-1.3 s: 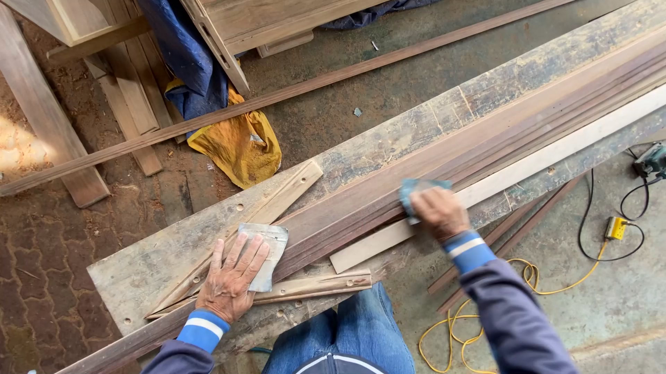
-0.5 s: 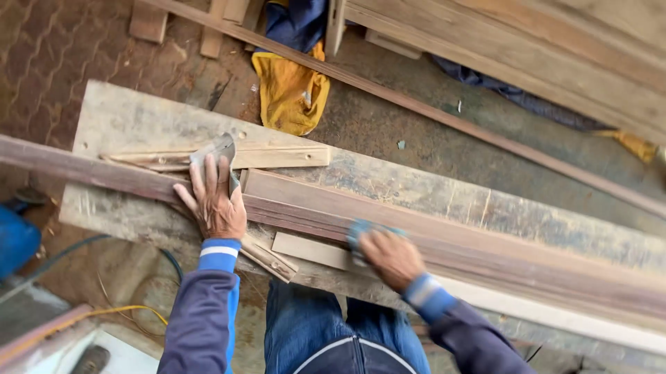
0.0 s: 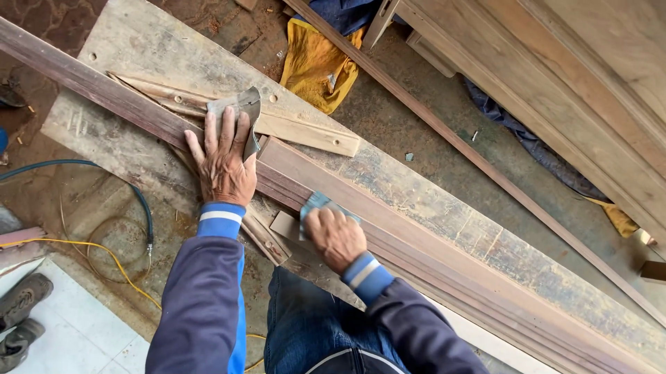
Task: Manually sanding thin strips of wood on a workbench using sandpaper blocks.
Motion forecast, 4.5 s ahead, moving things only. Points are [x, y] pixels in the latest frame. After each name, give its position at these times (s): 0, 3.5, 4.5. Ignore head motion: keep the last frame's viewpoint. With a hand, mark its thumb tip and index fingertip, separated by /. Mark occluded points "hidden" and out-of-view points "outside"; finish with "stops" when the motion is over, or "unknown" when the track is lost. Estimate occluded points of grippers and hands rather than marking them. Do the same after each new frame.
grey sanding pad: [236, 119] [234, 147] [211, 133]
long dark grooved wood strip: [312, 204] [338, 203] [320, 203]
left hand: [254, 147]/[244, 115] [272, 146]/[245, 132] [249, 144]/[228, 117]

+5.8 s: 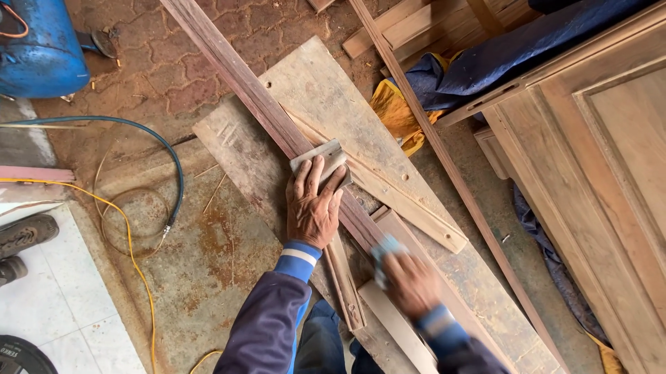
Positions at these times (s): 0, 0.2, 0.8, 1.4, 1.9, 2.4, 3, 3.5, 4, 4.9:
blue folded sandpaper: [387, 256] [366, 230] [389, 252] [413, 280] [370, 219] [330, 184] [320, 178] [382, 255] [412, 294] [366, 234]
grey sanding pad: [322, 164] [320, 164] [320, 165] [319, 160] [310, 147] [274, 114] [273, 110] [270, 107] [270, 103] [267, 102]
long dark grooved wood strip: [369, 234] [353, 215] [371, 238] [391, 258] [353, 207] [315, 167] [308, 158] [364, 230] [380, 253] [355, 219]
left hand: [339, 190]/[343, 166] [339, 191]/[342, 167] [338, 191]/[341, 167] [337, 187]/[340, 163] [325, 169]/[327, 144] [299, 143]/[297, 115] [298, 140]/[297, 111] [294, 138]/[294, 108] stops
right hand: [380, 276]/[385, 258] [377, 249]/[370, 234] [393, 272]/[388, 250] [417, 295]/[409, 277] [375, 248]/[374, 230] [329, 207]/[332, 190] [318, 202]/[327, 192] [374, 273]/[380, 255] [392, 307]/[400, 290] [367, 255]/[372, 246]

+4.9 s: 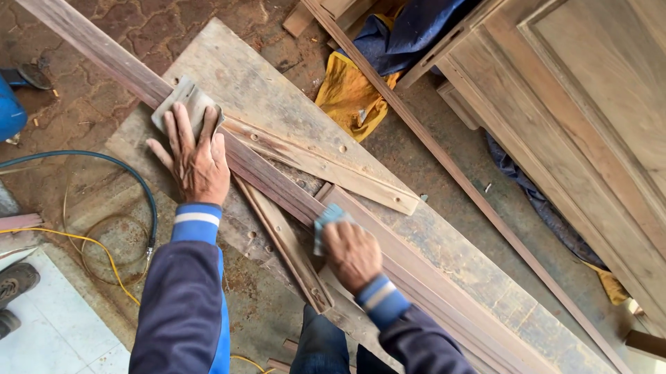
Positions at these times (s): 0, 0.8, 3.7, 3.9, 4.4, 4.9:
blue folded sandpaper: [330, 223] [374, 260] hidden [341, 238] [351, 244] [426, 285]
grey sanding pad: [187, 112] [235, 145] [249, 154] [250, 150] [250, 143] [251, 137]
long dark grooved wood strip: [310, 212] [347, 239] [356, 257] [324, 221] [330, 224] [354, 235]
left hand: [228, 139]/[220, 110] [267, 170]/[258, 141] [287, 170]/[272, 143] [287, 166]/[273, 139] [285, 166]/[277, 138] [285, 162]/[276, 133]
right hand: [335, 244]/[338, 234] [374, 278]/[377, 261] unknown

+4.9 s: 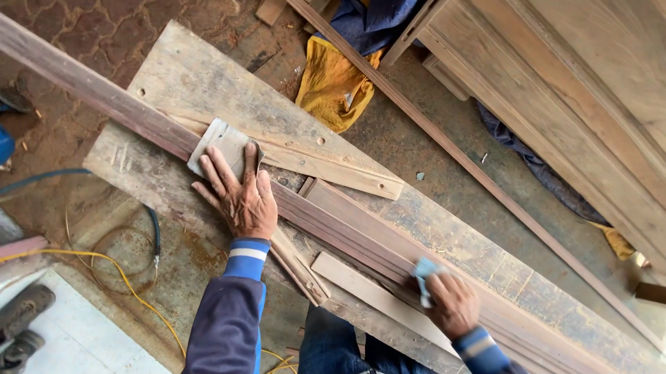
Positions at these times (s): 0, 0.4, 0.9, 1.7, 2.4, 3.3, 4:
blue folded sandpaper: [427, 276] [359, 243] [354, 231] [429, 289] [500, 322] [464, 304] [516, 320]
grey sanding pad: [225, 152] [229, 153] [234, 162] [335, 208] [345, 212] [347, 215] [332, 209]
long dark grooved wood strip: [343, 237] [333, 229] [331, 235] [393, 262] [409, 267] [405, 267] [394, 255]
left hand: [264, 172]/[250, 144] [265, 170]/[254, 141] [268, 179]/[259, 152] [356, 232]/[353, 204] [365, 238]/[360, 208] [365, 236]/[360, 207] [351, 230]/[349, 201]
right hand: [420, 289]/[419, 278] [367, 261]/[361, 245] [360, 250]/[359, 238] [434, 300]/[434, 290] [489, 327]/[496, 320] [470, 315]/[474, 310] [495, 324]/[524, 314]

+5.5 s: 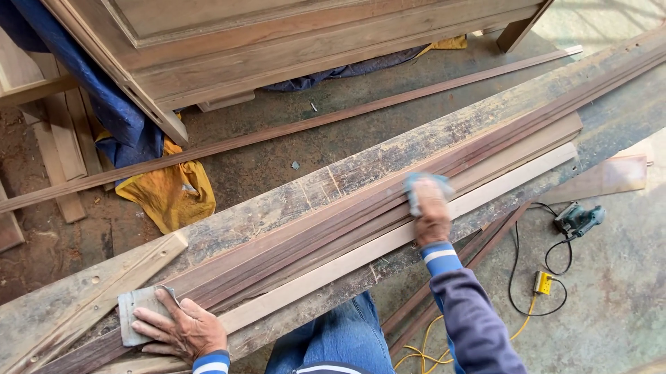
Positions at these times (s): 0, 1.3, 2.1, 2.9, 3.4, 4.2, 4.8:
blue folded sandpaper: [427, 191] [395, 204] [344, 229] [392, 208] [389, 199] [413, 183] [421, 177]
grey sanding pad: [146, 315] [149, 314] [157, 319] [227, 265] [225, 264] stops
long dark grooved wood strip: [260, 267] [264, 264] [268, 268] [300, 250] stops
left hand: [185, 301]/[159, 291] [187, 300]/[162, 289] [193, 305]/[166, 295] [265, 260]/[241, 249] stops
right hand: [408, 205]/[403, 189] [390, 217]/[384, 202] [342, 241]/[330, 226] [400, 217]/[393, 209] [397, 205]/[387, 200] [417, 195]/[407, 187] [426, 188]/[417, 183]

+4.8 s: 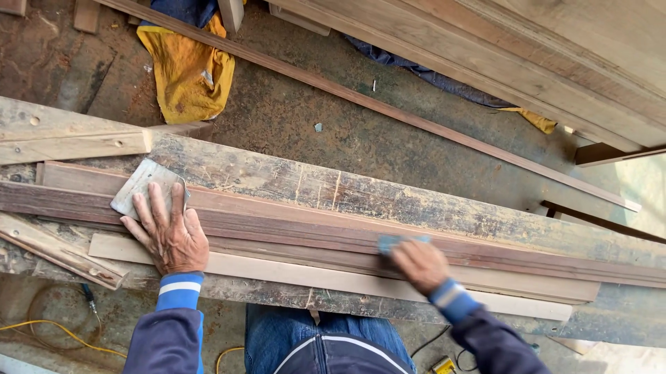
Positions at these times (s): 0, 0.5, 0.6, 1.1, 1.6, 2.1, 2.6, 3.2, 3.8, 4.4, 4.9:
blue folded sandpaper: [396, 245] [308, 235] [347, 244] [291, 237] [223, 224] [135, 214] [176, 218] [239, 232] [352, 296] [145, 243] [122, 224]
grey sanding pad: [150, 190] [146, 189] [147, 193] [136, 199] [145, 196] outside outside outside outside outside outside
long dark grooved wood strip: [239, 228] [222, 224] [219, 227] [205, 232] [191, 226] [100, 211] [109, 209] [125, 218] [142, 230] [78, 227] [65, 220]
left hand: [192, 211]/[179, 185] [190, 210]/[175, 183] [191, 211]/[175, 185] [181, 217]/[163, 191] [180, 215]/[163, 188] [0, 195]/outside outside outside outside outside outside
right hand: [393, 258]/[388, 249] [316, 255]/[308, 241] [345, 261]/[341, 246] [295, 249]/[287, 240] [231, 243]/[224, 234] [144, 231]/[133, 222] [174, 229]/[173, 223] [242, 236]/[239, 231] [334, 293]/[339, 281] [131, 242]/[112, 216] [123, 234]/[89, 208]

